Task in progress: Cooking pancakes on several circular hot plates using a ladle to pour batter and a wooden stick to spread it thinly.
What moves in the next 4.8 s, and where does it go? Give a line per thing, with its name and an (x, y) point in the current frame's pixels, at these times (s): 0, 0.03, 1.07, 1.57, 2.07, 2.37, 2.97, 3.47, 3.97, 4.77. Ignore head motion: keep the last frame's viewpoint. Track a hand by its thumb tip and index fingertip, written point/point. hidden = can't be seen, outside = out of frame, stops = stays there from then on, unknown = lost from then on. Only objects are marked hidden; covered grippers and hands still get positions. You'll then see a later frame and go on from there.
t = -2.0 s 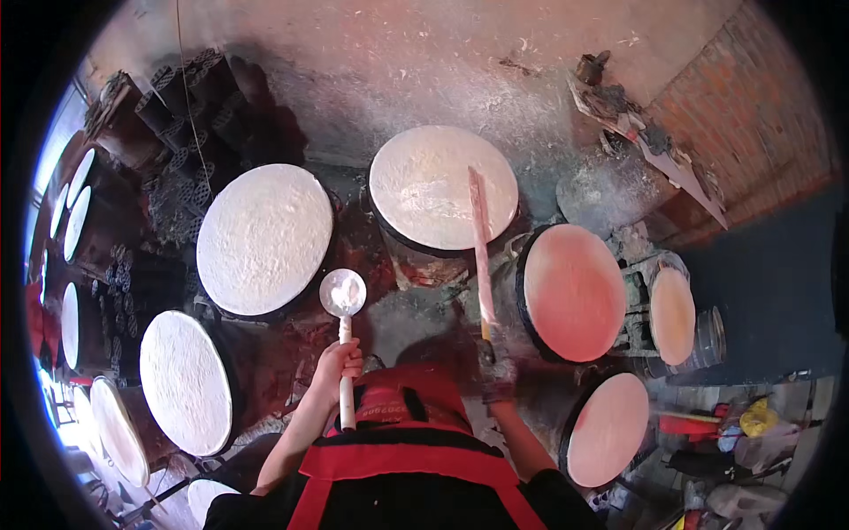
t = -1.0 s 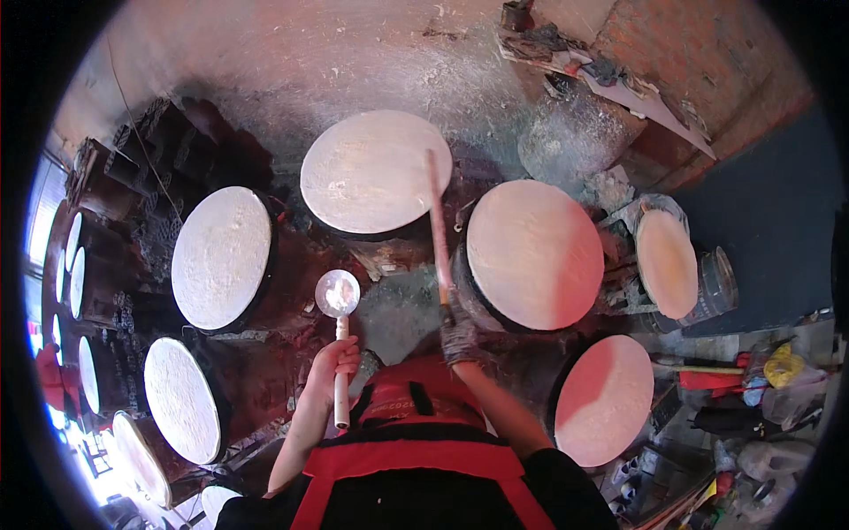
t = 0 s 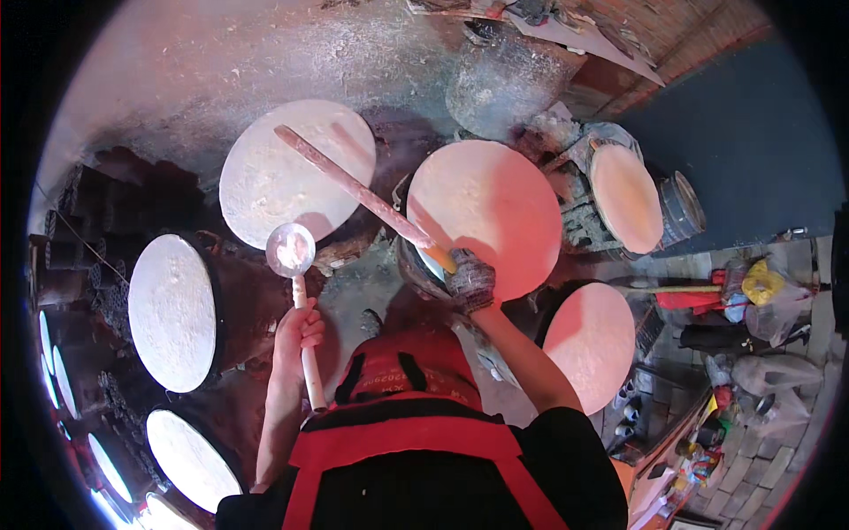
metal ladle with white handle: (301, 298) (302, 297) (379, 330) (393, 402) outside outside outside outside outside outside
long flat wooden spreading stick: (379, 208) (380, 209) (706, 235) (637, 254) (305, 392) outside outside outside outside (449, 384)
thin round pancake: (484, 220) (485, 221) (641, 188) (625, 199) hidden hidden hidden hidden hidden (631, 202)
left hand: (306, 308)/(312, 300) (308, 305)/(313, 298) (381, 336)/(386, 335) (389, 414)/(399, 402) outside outside outside outside outside outside
right hand: (445, 272)/(454, 260) (445, 271)/(453, 260) (677, 227)/(670, 228) (635, 224)/(628, 221) (370, 398)/(371, 399) (398, 515)/(392, 515) outside outside outside (518, 423)/(514, 427)

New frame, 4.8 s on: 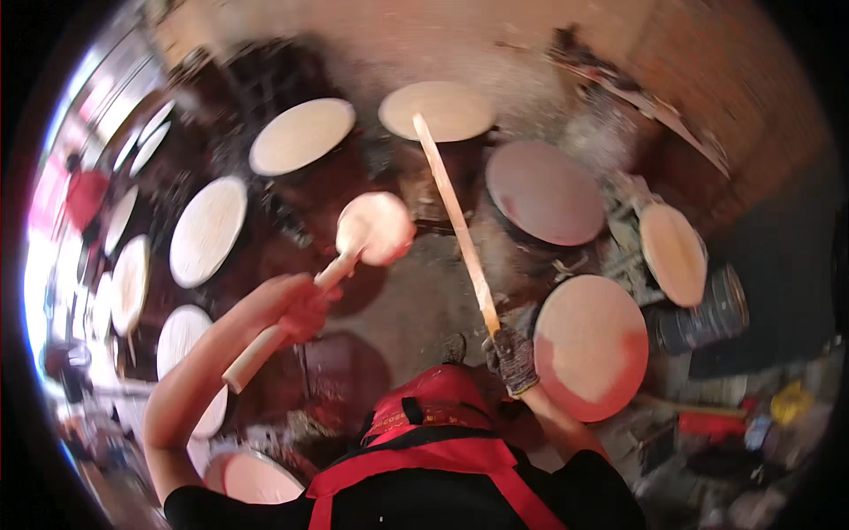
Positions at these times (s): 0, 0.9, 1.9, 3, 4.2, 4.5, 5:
metal ladle with white handle: (332, 274) (566, 194) (503, 154) (437, 189) (409, 225) (431, 199) (350, 203)
long flat wooden spreading stick: (462, 236) (575, 254) (555, 209) (553, 205) (538, 221) (564, 234) (512, 210)
left hand: (320, 287)/(335, 289) (560, 201)/(557, 200) (496, 162)/(496, 162) (446, 198)/(443, 202) (423, 234)/(425, 236) (435, 209)/(440, 213) (360, 214)/(367, 217)
right hand: (497, 333)/(489, 344) (549, 290)/(562, 278) (551, 211)/(562, 210) (545, 220)/(551, 216) (564, 272)/(559, 263) (554, 269)/(558, 264) (477, 230)/(481, 227)

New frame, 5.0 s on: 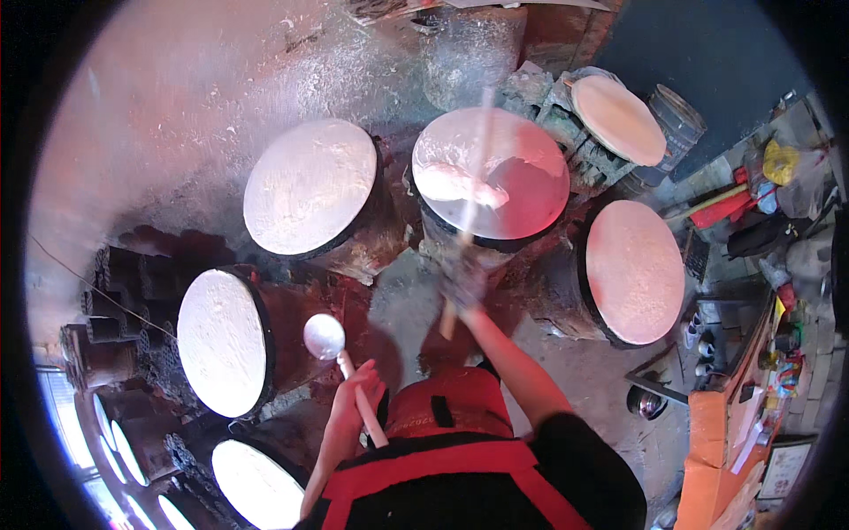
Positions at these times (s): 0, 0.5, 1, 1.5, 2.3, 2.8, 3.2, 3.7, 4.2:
metal ladle with white handle: (348, 371) (345, 393) (364, 379) (395, 365) (464, 333) (454, 304) (454, 298) (459, 287) (485, 235)
long flat wooden spreading stick: (470, 212) (444, 213) (446, 224) (507, 228) (548, 176) (554, 204) (546, 221) (528, 210) (494, 243)
left hand: (369, 373)/(372, 363) (365, 400)/(369, 386) (385, 386)/(389, 371) (414, 372)/(418, 361) (489, 337)/(486, 327) (475, 309)/(473, 306) (468, 301)/(470, 303) (463, 289)/(463, 295) (485, 225)/(486, 224)
right hand: (459, 261)/(458, 253) (420, 228)/(423, 222) (453, 228)/(449, 231) (503, 256)/(493, 263) (558, 200)/(552, 203) (547, 222)/(544, 210) (540, 247)/(541, 233) (547, 246)/(533, 246) (510, 283)/(494, 278)

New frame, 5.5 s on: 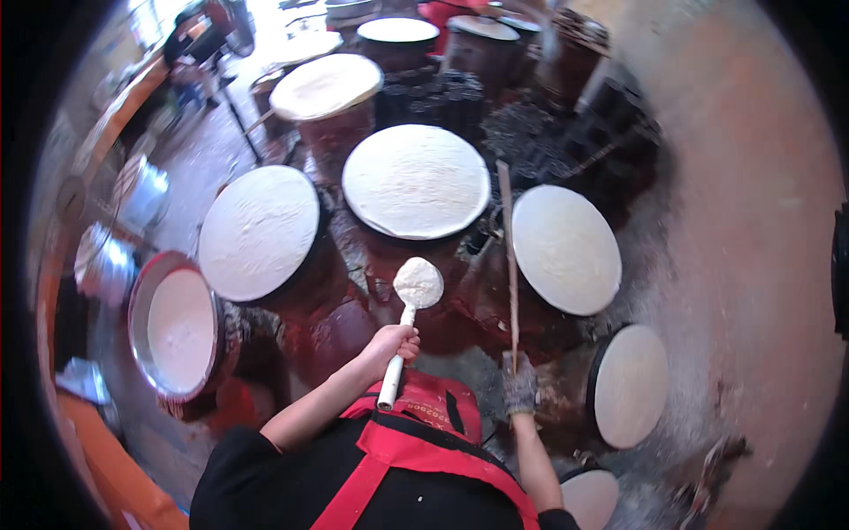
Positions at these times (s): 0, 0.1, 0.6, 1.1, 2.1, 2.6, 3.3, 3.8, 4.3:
metal ladle with white handle: (406, 321) (380, 312) (310, 316) (294, 275) (233, 190) (348, 161) (448, 144) (370, 200) (322, 269)
long flat wooden spreading stick: (512, 278) (456, 253) (337, 236) (352, 167) (380, 77) (395, 142) (475, 203) (463, 210) (467, 197)
thin round pancake: (415, 182) (415, 182) (414, 181) (392, 78) (328, 88) stops
left hand: (415, 331)/(413, 332) (391, 319)/(388, 322) (317, 313)/(319, 317) (297, 274)/(302, 271) (238, 192)/(242, 190) (364, 156)/(356, 153) (453, 143)/(446, 147) (381, 204)/(386, 205) (330, 275)/(340, 292)
right hand: (506, 356)/(512, 357) (480, 310)/(486, 307) (388, 226)/(394, 220) (355, 26)/(360, 28) (368, 96)/(374, 101) (482, 189)/(469, 169) (470, 237)/(476, 222) (455, 234)/(458, 221) (463, 221)/(466, 210)

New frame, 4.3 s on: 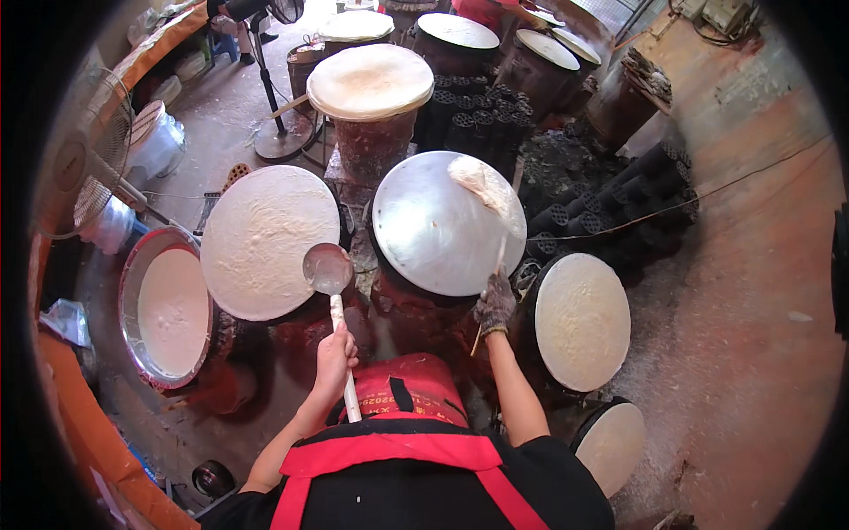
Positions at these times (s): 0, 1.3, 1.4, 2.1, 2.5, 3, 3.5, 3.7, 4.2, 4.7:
metal ladle with white handle: (337, 315) (372, 334) (372, 337) (377, 334) (327, 337) (250, 390) (276, 382) (294, 377) (346, 366) (385, 355)
long flat wooden spreading stick: (501, 252) (498, 211) (465, 224) (510, 250) (456, 315) (370, 236) (430, 292) (375, 273) (416, 292) (470, 298)
left hand: (344, 324)/(353, 344) (379, 337)/(398, 342) (382, 341)/(398, 341) (403, 349)/(402, 353) (334, 347)/(340, 360) (260, 403)/(272, 401) (295, 401)/(297, 406) (296, 387)/(310, 398) (357, 379)/(368, 386) (381, 360)/(407, 366)
right hand: (492, 277)/(496, 264) (512, 249)/(507, 238) (497, 248)/(490, 237) (514, 272)/(513, 260) (483, 376)/(478, 362) (358, 250)/(354, 254) (430, 304)/(418, 305) (381, 292)/(379, 288) (429, 319)/(423, 315) (488, 330)/(480, 333)

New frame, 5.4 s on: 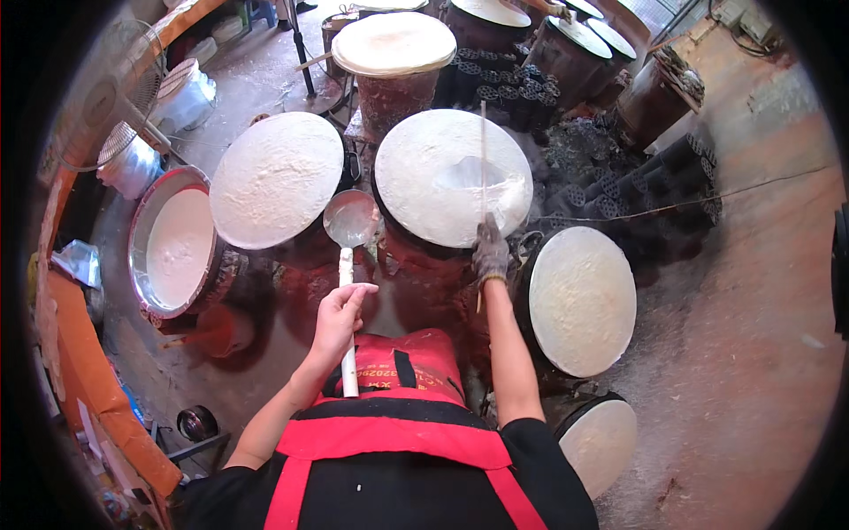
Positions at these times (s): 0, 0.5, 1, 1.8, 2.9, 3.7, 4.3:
metal ladle with white handle: (346, 273) (334, 274) (338, 277) (350, 247) (365, 222) (344, 281) (381, 259)
long flat wooden spreading stick: (483, 205) (469, 225) (494, 234) (449, 257) (483, 240) (466, 233) (534, 230)
left hand: (363, 290)/(375, 292) (324, 278)/(345, 277) (345, 285)/(350, 290) (360, 250)/(359, 256) (378, 225)/(377, 230) (347, 289)/(349, 292) (377, 264)/(384, 266)
right hand: (491, 231)/(494, 226) (471, 240)/(470, 231) (477, 260)/(483, 244) (462, 317)/(469, 301) (477, 275)/(482, 262) (460, 280)/(473, 262) (526, 270)/(549, 263)

